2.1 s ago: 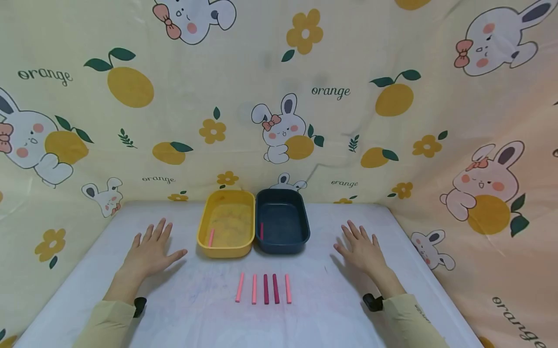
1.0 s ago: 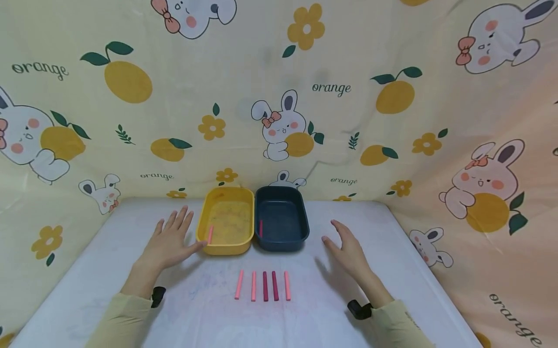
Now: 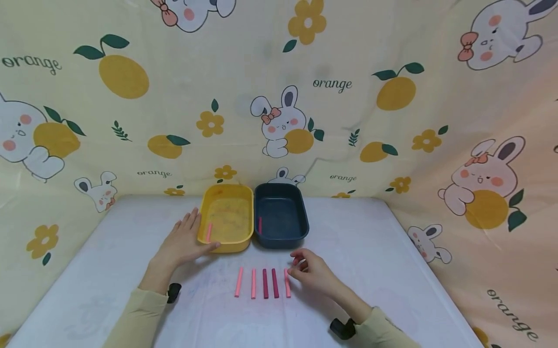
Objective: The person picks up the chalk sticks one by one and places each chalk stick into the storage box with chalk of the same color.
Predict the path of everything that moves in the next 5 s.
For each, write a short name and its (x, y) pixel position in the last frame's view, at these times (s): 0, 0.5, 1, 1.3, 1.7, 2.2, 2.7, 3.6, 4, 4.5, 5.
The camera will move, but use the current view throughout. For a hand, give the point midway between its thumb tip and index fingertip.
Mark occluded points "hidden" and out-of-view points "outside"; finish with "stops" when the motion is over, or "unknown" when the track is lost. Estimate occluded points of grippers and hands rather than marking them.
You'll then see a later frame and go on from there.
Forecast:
light pink chalk stick: (288, 283) (288, 283) (288, 284) (287, 283) (288, 284) (287, 282) (283, 267) (260, 237) (253, 228) (240, 221) (228, 224)
right hand: (294, 264) (285, 270) (286, 272) (287, 275) (288, 275) (288, 273) (286, 257) (265, 227) (260, 218) (248, 212) (234, 214)

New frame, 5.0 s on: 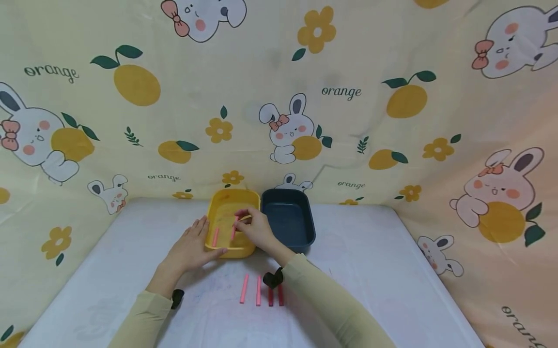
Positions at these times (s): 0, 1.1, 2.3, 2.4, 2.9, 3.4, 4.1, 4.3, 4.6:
light pink chalk stick: (235, 229) (220, 236) stops
right hand: (241, 219) (226, 224) (228, 227) (228, 227) (228, 227) (227, 222) (237, 213) (243, 213) (253, 218)

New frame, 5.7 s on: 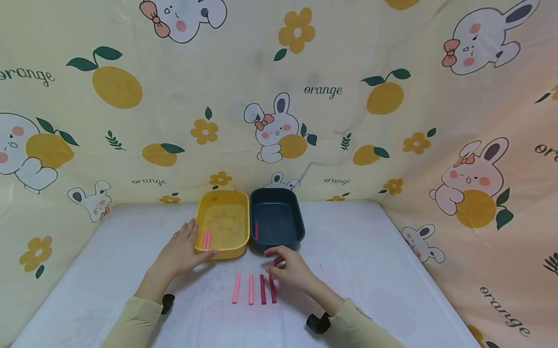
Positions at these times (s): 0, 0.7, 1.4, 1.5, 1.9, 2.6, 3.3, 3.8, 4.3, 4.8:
dark red chalk stick: (273, 289) (273, 289) (272, 289) (272, 289) (273, 289) (274, 290) (277, 267) (280, 247) (281, 233) (275, 226)
right hand: (271, 262) (273, 276) (273, 279) (273, 278) (273, 276) (277, 280) (282, 255) (287, 234) (288, 220) (282, 215)

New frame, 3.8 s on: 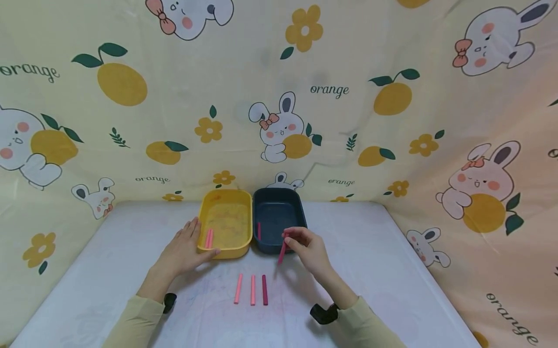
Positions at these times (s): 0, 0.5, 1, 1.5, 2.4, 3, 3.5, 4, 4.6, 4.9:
dark red chalk stick: (283, 248) (284, 234) (278, 227) (273, 230) (267, 232) stops
right hand: (290, 235) (291, 221) (285, 215) (276, 218) (271, 222) (269, 223) (269, 223) (269, 223) (270, 217) (271, 215)

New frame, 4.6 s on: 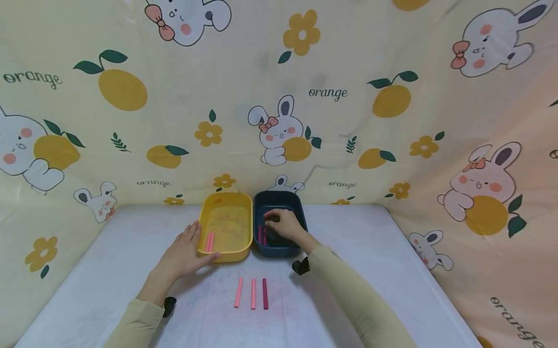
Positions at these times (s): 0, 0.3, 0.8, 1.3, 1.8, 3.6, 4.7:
dark red chalk stick: (265, 294) (265, 294) (265, 294) (265, 294) (265, 294) (264, 293) (264, 282)
right hand: (270, 219) (271, 218) (272, 226) (272, 247) (268, 270) (263, 288) (265, 273)

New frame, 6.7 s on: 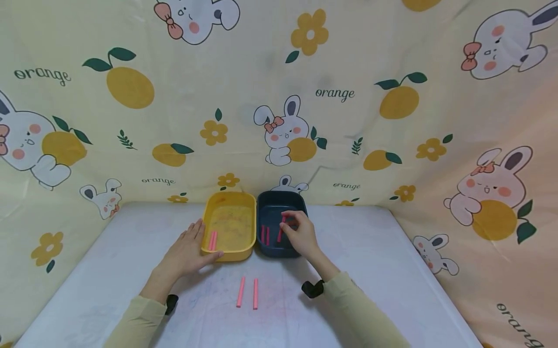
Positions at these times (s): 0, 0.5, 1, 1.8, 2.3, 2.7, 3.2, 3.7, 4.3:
dark red chalk stick: (282, 229) (280, 232) (276, 234) (273, 235) stops
right hand: (286, 219) (283, 222) (279, 225) (276, 230) (276, 231) (275, 231) (276, 227) (277, 221) (273, 229)

